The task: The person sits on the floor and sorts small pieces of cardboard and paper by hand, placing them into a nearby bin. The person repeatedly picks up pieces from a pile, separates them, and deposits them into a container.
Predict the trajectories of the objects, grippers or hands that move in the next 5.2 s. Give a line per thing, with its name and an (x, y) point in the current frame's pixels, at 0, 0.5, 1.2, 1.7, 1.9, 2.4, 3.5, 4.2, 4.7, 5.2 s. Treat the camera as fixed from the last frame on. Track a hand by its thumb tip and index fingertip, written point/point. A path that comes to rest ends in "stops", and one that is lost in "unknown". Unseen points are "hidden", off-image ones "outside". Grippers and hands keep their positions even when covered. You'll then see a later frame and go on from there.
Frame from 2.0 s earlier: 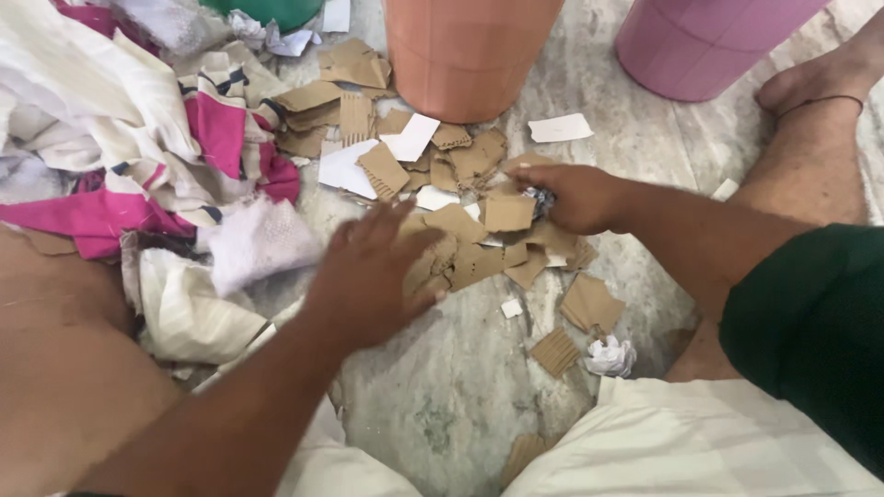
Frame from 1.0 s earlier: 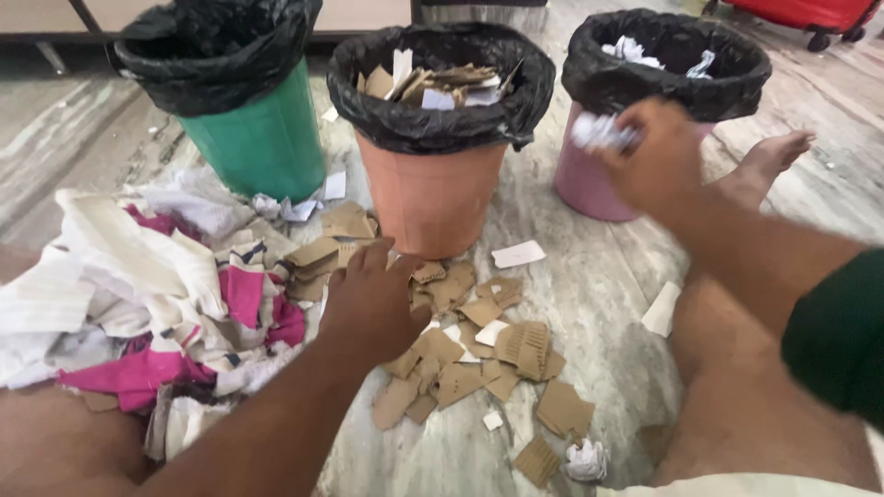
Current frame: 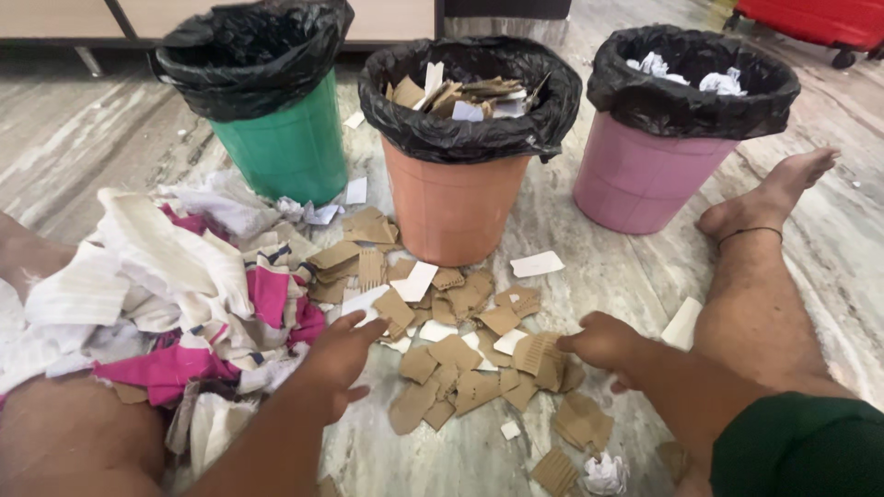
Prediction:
crumpled white paper ball: (605, 474) (605, 474) (605, 474) (605, 474) (605, 474) (605, 474) (605, 474) (584, 493) (491, 276) (570, 280)
bunch of brown cardboard scraps: (472, 373) (467, 375) (473, 363) (481, 313) (457, 324) (472, 137) (464, 101) stops
left hand: (385, 324)/(367, 315) (442, 357)/(448, 358) (441, 342)/(445, 341) (358, 344)/(308, 338) (448, 320)/(411, 282) (409, 156)/(423, 155) (381, 340)/(391, 353) (477, 459)/(474, 475) (496, 474)/(498, 468) (499, 452)/(497, 440)
right hand: (556, 343)/(579, 331) (477, 359)/(486, 355) (479, 364)/(479, 351) (485, 333)/(483, 315) (468, 345)/(459, 322) (498, 148)/(494, 120) (544, 382)/(578, 403) (566, 474)/(565, 458) (540, 321)/(537, 322) (543, 384)/(547, 390)

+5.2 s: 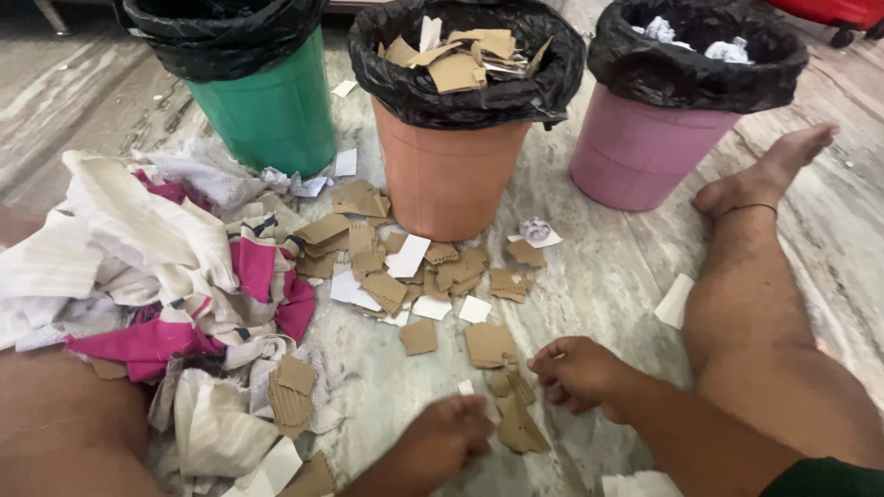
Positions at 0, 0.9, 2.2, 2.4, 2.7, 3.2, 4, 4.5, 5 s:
bunch of brown and white cardboard scraps: (391, 258) (447, 281) (457, 313) (445, 326) (450, 322) (449, 306) (463, 315) (458, 321) (453, 325)
left hand: (490, 428)/(488, 416) (451, 327)/(435, 282) (436, 285)/(404, 267) (400, 261)/(378, 216) (414, 281)/(410, 260) (423, 310)/(397, 303) (456, 280)/(426, 257) (426, 290)/(410, 266) (443, 332)/(412, 310)
right hand: (536, 363)/(539, 369) (474, 365)/(491, 274) (493, 370)/(518, 290) (497, 383)/(515, 294) (498, 424)/(487, 323) (481, 395)/(490, 319) (482, 404)/(494, 324) (488, 399)/(494, 323) (497, 328)/(521, 313)

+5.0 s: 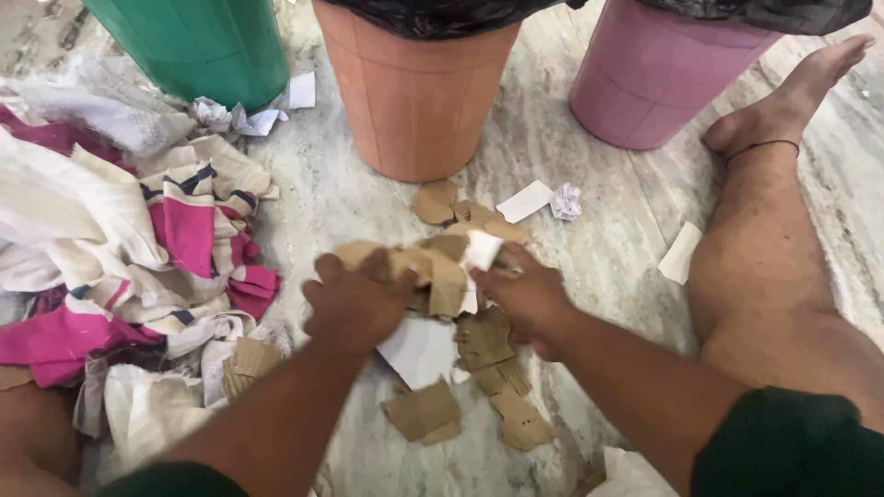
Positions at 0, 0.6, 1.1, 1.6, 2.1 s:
bunch of brown and white cardboard scraps: (425, 269) (449, 280) (452, 230) (461, 101) (463, 9)
left hand: (416, 277)/(382, 254) (447, 325)/(437, 295) (448, 263)/(440, 230) (450, 123)/(442, 82) (441, 10)/outside
right hand: (474, 271)/(501, 254) (461, 307)/(456, 281) (474, 248)/(472, 221) (485, 110)/(475, 100) (488, 6)/(471, 6)

